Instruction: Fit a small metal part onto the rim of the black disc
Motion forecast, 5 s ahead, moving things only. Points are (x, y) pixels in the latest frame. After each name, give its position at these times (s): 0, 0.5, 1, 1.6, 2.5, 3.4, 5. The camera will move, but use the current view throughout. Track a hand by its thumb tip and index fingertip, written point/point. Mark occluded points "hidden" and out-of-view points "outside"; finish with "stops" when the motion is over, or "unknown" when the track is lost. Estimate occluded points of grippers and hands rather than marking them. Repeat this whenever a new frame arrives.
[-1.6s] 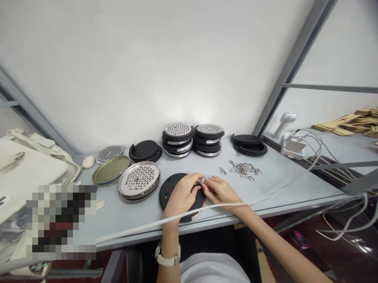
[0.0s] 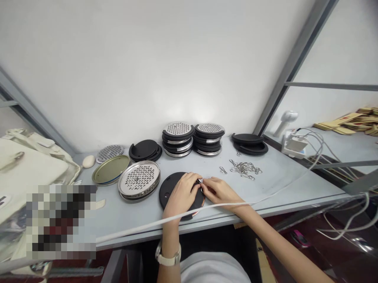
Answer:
right hand: (203, 186)/(204, 191) (204, 185)/(206, 191) (203, 185)/(207, 193) (204, 183)/(204, 188) (204, 183)/(207, 190) (205, 182)/(209, 190) (207, 177)/(210, 184)

